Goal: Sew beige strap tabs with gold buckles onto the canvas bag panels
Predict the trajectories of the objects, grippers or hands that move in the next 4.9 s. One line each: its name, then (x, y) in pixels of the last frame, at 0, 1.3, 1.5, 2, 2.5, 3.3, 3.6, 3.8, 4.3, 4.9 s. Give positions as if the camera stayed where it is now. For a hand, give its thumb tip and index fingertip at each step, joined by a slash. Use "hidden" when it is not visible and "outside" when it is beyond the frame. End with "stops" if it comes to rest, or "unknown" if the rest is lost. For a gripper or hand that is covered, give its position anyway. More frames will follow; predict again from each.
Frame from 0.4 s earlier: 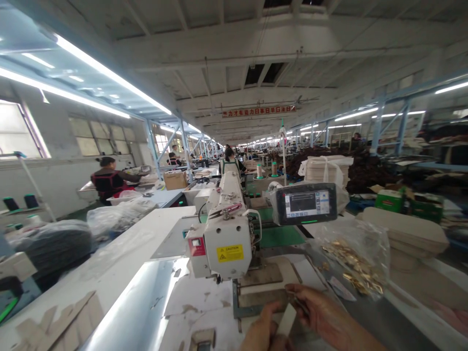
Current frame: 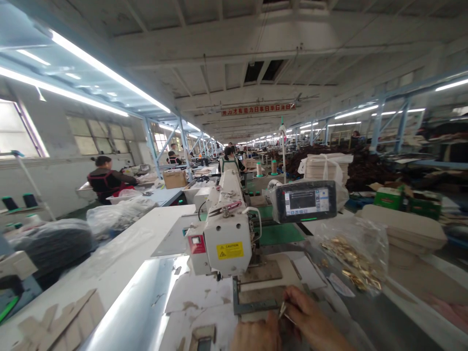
beige strap tab: (280, 314) (272, 284) (271, 284) (272, 282) (271, 282) (271, 282) (271, 282) (272, 284) (265, 284) (265, 286)
gold buckle: (283, 308) (286, 280) stops
left hand: (267, 330)/(271, 327) (284, 314)/(270, 282) (280, 310)/(267, 281) (278, 310)/(268, 282) (277, 309)/(268, 283) (275, 308)/(268, 283) (276, 309)/(268, 283) (276, 309)/(268, 283) (280, 307)/(280, 285) (265, 317)/(256, 294)
right hand: (279, 304)/(282, 310) (279, 276)/(287, 282) (277, 276)/(285, 283) (279, 277)/(285, 277) (278, 282)/(290, 285) (278, 278)/(286, 275) (276, 279)/(286, 276) (278, 280)/(287, 277) (283, 280)/(289, 282) (283, 280)/(289, 283)

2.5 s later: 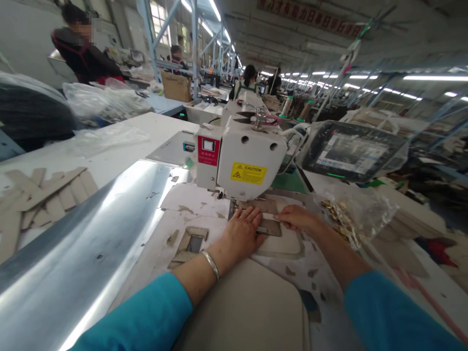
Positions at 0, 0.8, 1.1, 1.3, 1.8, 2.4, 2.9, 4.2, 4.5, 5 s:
beige canvas bag panel: (273, 235) (273, 235) (273, 235) (273, 235) (273, 235) (273, 235) (273, 235) (222, 222) (238, 224) (262, 228)
beige strap tab: (266, 215) (267, 215) (267, 215) (267, 217) (259, 215) (259, 216) (259, 215) (219, 205) (235, 207) (255, 211)
gold buckle: (279, 217) (282, 217) (281, 217) (282, 219) (278, 219) (279, 218) (281, 218) (240, 208) (256, 212) (275, 215)
left hand: (266, 236)/(263, 215) (265, 234)/(263, 215) (266, 235)/(263, 215) (266, 235)/(263, 215) (270, 235)/(274, 220) (254, 237)/(249, 219) (244, 234)/(245, 224) (206, 220)/(197, 207) (223, 223)/(212, 208) (226, 229)/(222, 217)
right hand: (272, 217)/(284, 222) (274, 214)/(284, 215) (272, 214)/(284, 216) (272, 216)/(283, 216) (275, 217)/(281, 220) (275, 216)/(280, 221) (280, 218)/(281, 220) (239, 210)/(241, 212) (254, 209)/(255, 212) (275, 213)/(276, 215)

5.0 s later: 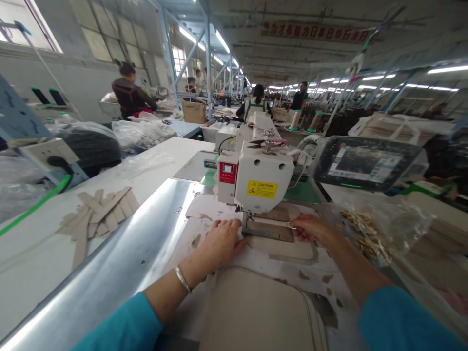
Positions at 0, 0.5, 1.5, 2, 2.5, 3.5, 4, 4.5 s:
beige canvas bag panel: (254, 312) (254, 312) (285, 327) (290, 337) (394, 272) (281, 237) stops
left hand: (244, 239)/(240, 228) (256, 289)/(256, 268) (253, 286)/(263, 293) (258, 277)/(263, 278) (276, 345)/(284, 309) (281, 299)/(271, 260) (278, 287)/(276, 260) (279, 282)/(276, 263)

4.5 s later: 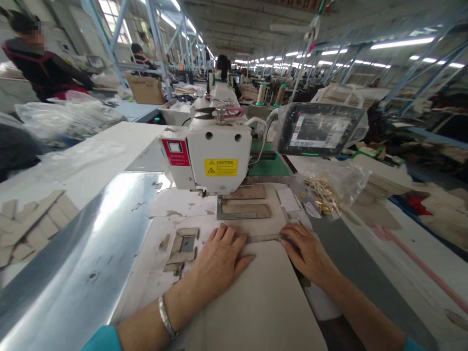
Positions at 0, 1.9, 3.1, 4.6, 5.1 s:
clear plastic bag: (335, 187) hidden (361, 178) (344, 178) (344, 178)
pile of gold buckles: (322, 195) hidden (312, 199) stops
left hand: (251, 256)/(248, 240) (243, 256)/(247, 236) (245, 255)/(247, 237) outside unknown

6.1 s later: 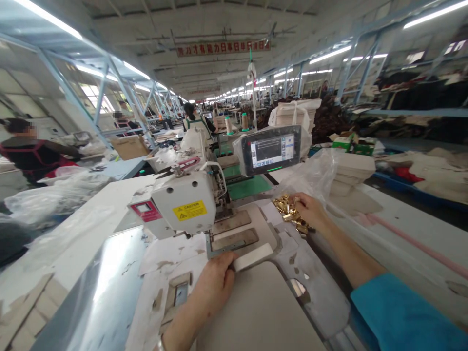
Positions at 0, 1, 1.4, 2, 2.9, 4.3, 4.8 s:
beige strap tab: (250, 257) (237, 244) (236, 245) (235, 253) (242, 229) stops
gold buckle: (292, 200) (254, 232) (249, 239) (243, 247) (253, 225) stops
left hand: (227, 273)/(240, 270) (229, 261)/(230, 259) (229, 258)/(229, 259) (234, 261)/(233, 264) (247, 244)/(237, 226) (244, 248)/(236, 230) (244, 247)/(236, 230)
right hand: (294, 203)/(290, 199) (254, 229)/(260, 230) (248, 241)/(249, 238) (249, 248)/(242, 243) (246, 224)/(254, 227) (248, 224)/(252, 221) (245, 224)/(253, 220)

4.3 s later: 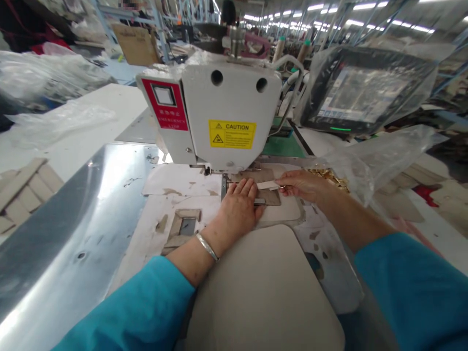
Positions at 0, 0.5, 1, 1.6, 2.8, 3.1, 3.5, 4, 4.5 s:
beige canvas bag panel: (268, 203) (268, 203) (268, 203) (268, 203) (246, 199) (225, 199) (210, 193) (242, 191) (265, 194)
beige strap tab: (263, 185) (262, 185) (249, 187) (254, 186) (238, 185) (223, 184) (213, 180) (237, 181) (255, 183)
gold buckle: (282, 186) (280, 187) (276, 187) (277, 186) (261, 187) (247, 186) (236, 182) (260, 182) (277, 183)
left hand: (263, 206)/(257, 185) (263, 205)/(257, 185) (269, 204)/(274, 189) (247, 206)/(243, 189) (226, 203)/(212, 191) (210, 203)/(195, 193) (199, 198)/(185, 186) (218, 204)/(212, 189) (228, 210)/(225, 200)
right hand: (273, 183)/(280, 183) (269, 183)/(282, 182) (271, 186)/(280, 186) (274, 187)/(279, 187) (260, 186)/(262, 190) (246, 186)/(248, 189) (233, 182)/(237, 185) (258, 182)/(260, 185) (275, 183)/(278, 184)

